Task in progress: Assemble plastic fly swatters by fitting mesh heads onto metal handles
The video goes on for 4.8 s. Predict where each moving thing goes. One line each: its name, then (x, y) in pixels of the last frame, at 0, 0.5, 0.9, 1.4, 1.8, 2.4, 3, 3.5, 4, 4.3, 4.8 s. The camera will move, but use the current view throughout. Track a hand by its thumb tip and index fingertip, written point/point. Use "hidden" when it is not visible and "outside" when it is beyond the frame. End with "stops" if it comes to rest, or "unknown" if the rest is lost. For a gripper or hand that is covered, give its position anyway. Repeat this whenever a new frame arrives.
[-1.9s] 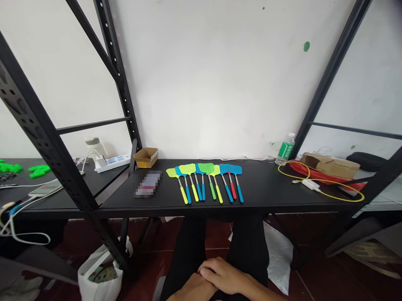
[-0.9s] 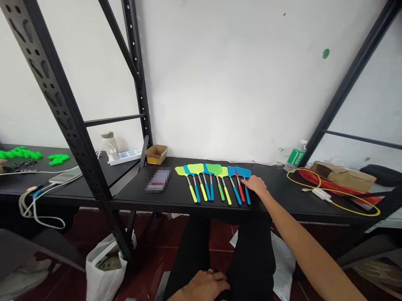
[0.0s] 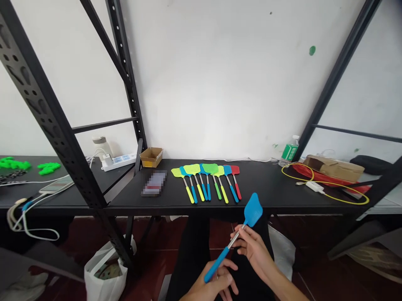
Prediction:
blue fly swatter: (238, 233) (244, 235) (247, 238) (237, 262) (235, 260) (234, 260) (222, 240) (220, 238) (223, 246) stops
left hand: (232, 272)/(236, 267) (217, 248)/(224, 254) (216, 250)/(219, 244) (230, 270)/(229, 273) (229, 269)/(218, 284) (228, 262)/(227, 287) (220, 249)/(217, 251) (216, 243)/(218, 254) (216, 245)/(220, 266) stops
right hand: (238, 227)/(235, 229) (251, 224)/(239, 232) (250, 226)/(245, 241) (232, 250)/(244, 273) (233, 248)/(245, 270) (232, 247)/(243, 271) (247, 225)/(247, 234) (246, 227)/(248, 234) (246, 229)/(247, 236) (247, 230)/(242, 223) (234, 194)/(235, 183)

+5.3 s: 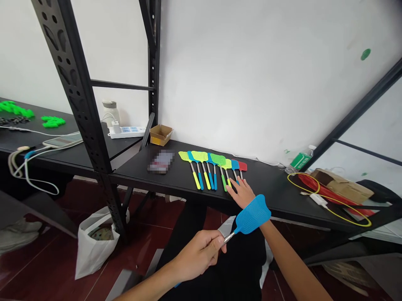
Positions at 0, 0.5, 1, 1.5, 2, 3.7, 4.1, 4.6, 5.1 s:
blue fly swatter: (229, 237) (230, 239) (230, 240) (224, 231) (206, 215) (214, 216) (214, 217) (207, 210) (203, 189)
bunch of multicolored fly swatters: (215, 170) (215, 170) (215, 169) (215, 169) (215, 169) (207, 167) (203, 165) (196, 160) (192, 157)
left hand: (226, 235)/(225, 255) (226, 239)/(224, 255) (226, 241)/(224, 255) (220, 228)/(222, 245) (206, 220)/(214, 214) (216, 222)/(220, 227) (215, 221)/(220, 226) (209, 215)/(214, 219) (206, 192)/(209, 195)
right hand: (226, 186)/(230, 178) (227, 185)/(230, 179) (230, 184)/(233, 178) (230, 186)/(234, 179) (233, 183)/(235, 177) (204, 186)/(208, 173) (189, 188)/(193, 173) (177, 174)/(184, 164) (203, 162)/(201, 161)

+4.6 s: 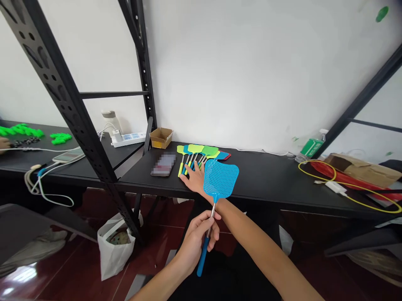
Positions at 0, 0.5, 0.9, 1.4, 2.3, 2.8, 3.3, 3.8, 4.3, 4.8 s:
blue fly swatter: (213, 211) (207, 189) (232, 160) (243, 163) (242, 161) (248, 160) stops
left hand: (215, 216)/(220, 220) (210, 193)/(214, 195) (232, 162)/(232, 160) (241, 165)/(240, 162) (240, 164)/(238, 163) (238, 166)/(237, 164) (238, 168)/(238, 165) stops
right hand: (181, 175)/(187, 164) (206, 161)/(204, 160) (240, 160)/(237, 158) (248, 155)/(244, 161) (249, 155)/(245, 165) (260, 153)/(253, 160) (255, 154)/(247, 162) stops

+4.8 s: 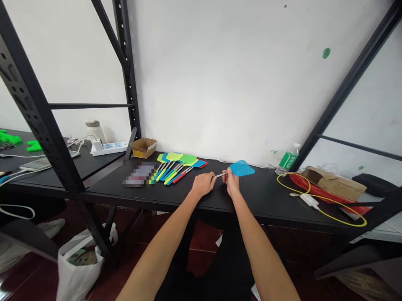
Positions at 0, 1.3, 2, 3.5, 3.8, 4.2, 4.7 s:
blue fly swatter: (224, 174) (223, 172) (223, 172) (232, 171) stops
left hand: (216, 177)/(214, 179) (214, 179)/(214, 176) (213, 181)/(214, 179) (204, 180)/(197, 175) stops
right hand: (229, 166)/(223, 172) (230, 166)/(223, 170) (216, 173)/(216, 174) (223, 169)/(223, 172) stops

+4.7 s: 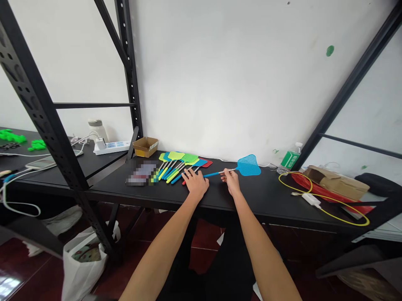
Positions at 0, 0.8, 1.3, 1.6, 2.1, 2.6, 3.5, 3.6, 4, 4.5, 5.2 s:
left hand: (205, 179)/(199, 174) (207, 179)/(206, 176) (207, 179)/(207, 178) (208, 179)/(207, 178) (186, 184)/(185, 177) (185, 185)/(184, 180) (185, 185)/(177, 176) (185, 185)/(177, 176) (184, 184)/(174, 175) (184, 183)/(173, 176) (180, 182)/(178, 177)

